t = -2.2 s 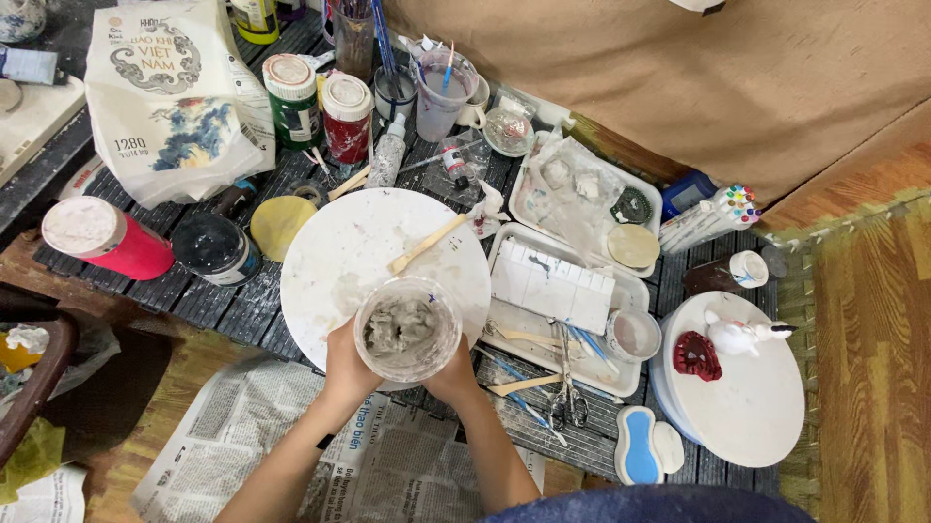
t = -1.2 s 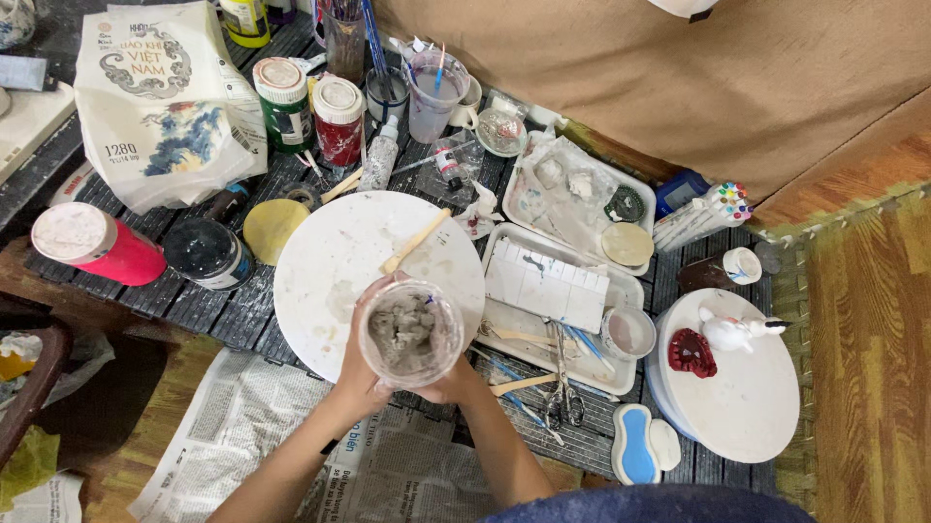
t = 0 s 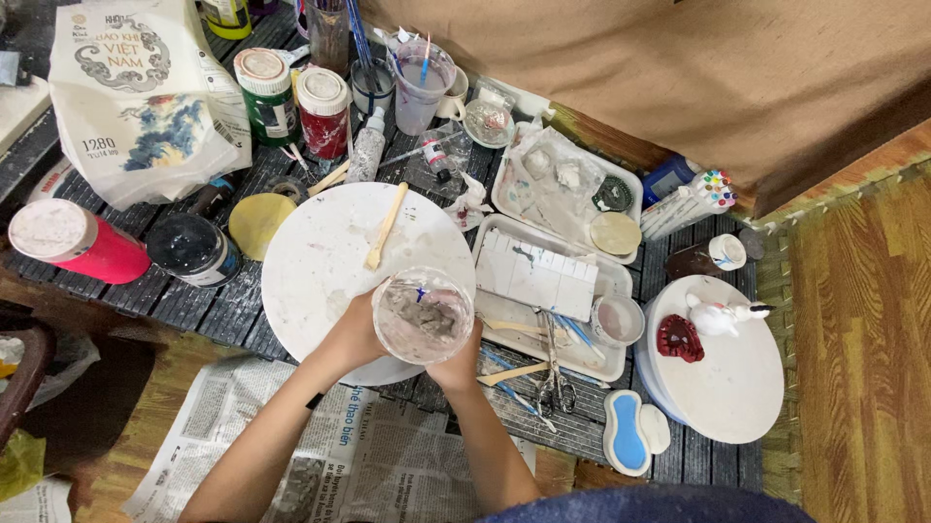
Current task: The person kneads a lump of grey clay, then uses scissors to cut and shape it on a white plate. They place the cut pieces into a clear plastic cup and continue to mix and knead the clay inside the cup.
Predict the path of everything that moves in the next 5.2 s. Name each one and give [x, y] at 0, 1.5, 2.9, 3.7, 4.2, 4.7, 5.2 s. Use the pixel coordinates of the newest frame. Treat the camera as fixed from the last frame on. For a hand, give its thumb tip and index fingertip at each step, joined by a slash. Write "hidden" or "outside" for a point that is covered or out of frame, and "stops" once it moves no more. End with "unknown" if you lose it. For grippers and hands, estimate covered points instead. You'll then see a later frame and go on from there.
clear plastic cup of grey clay: [423, 315] [426, 308] [435, 318] [431, 327] [439, 321] [434, 321] [439, 325]
left hand: [419, 339]/[414, 283] [396, 336]/[395, 296] [414, 360]/[412, 280] [420, 343]/[410, 288] [428, 357]/[412, 277] [425, 359]/[415, 286] [427, 362]/[417, 290]
right hand: [402, 335]/[428, 299] [410, 340]/[435, 298] [407, 352]/[433, 297] [388, 357]/[451, 302] [399, 345]/[442, 299] [416, 364]/[442, 279] [413, 382]/[426, 303]

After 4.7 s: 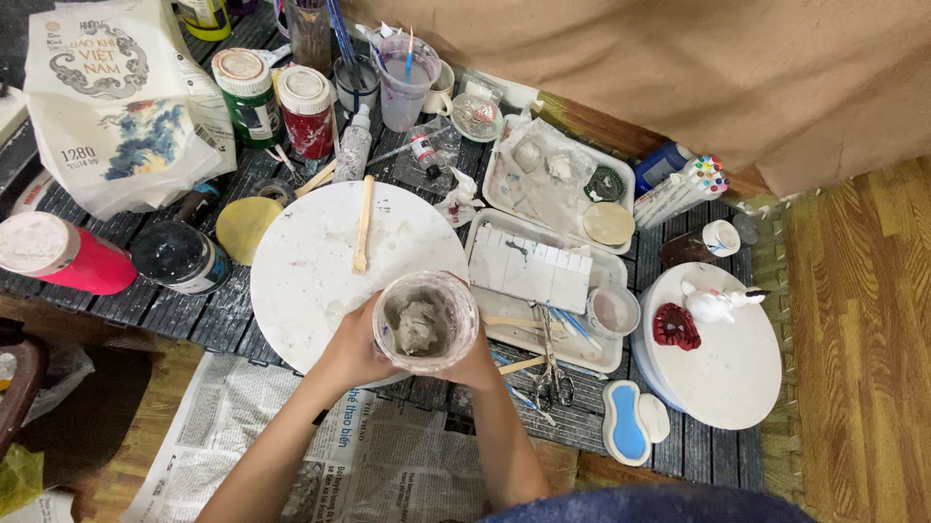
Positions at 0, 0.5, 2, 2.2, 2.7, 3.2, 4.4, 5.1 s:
clear plastic cup of grey clay: [425, 321] [431, 325] [432, 333] [430, 334] [430, 340] [422, 342] [410, 355] [424, 324]
left hand: [418, 360]/[404, 287] [420, 363]/[406, 291] [406, 352]/[396, 307] [410, 365]/[395, 298] [412, 356]/[397, 307] [406, 351]/[390, 306] [433, 377]/[363, 308] [445, 348]/[402, 285]
right hand: [408, 366]/[432, 278] [407, 384]/[417, 303] [397, 365]/[405, 308] [406, 376]/[412, 314] [390, 359]/[410, 301] [396, 362]/[418, 303] [407, 405]/[435, 325] [391, 344]/[454, 343]

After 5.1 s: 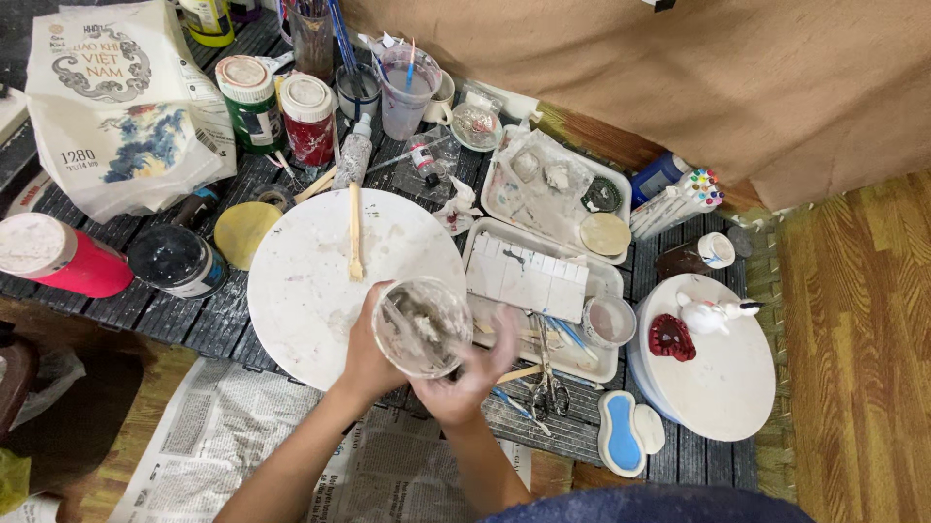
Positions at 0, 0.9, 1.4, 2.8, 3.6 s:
clear plastic cup of grey clay: [422, 328] [429, 323] [418, 330] [367, 350] [383, 343]
wooden sculpting tool: [355, 230] [355, 230] [355, 230] [355, 230] [464, 219]
left hand: [443, 353]/[402, 289] [435, 353]/[401, 288] [414, 360]/[381, 284] [402, 385]/[357, 312] [392, 372]/[356, 301]
right hand: [390, 346]/[452, 346] [398, 378]/[452, 336] [389, 370]/[395, 292] [430, 307]/[403, 281] [492, 225]/[495, 220]

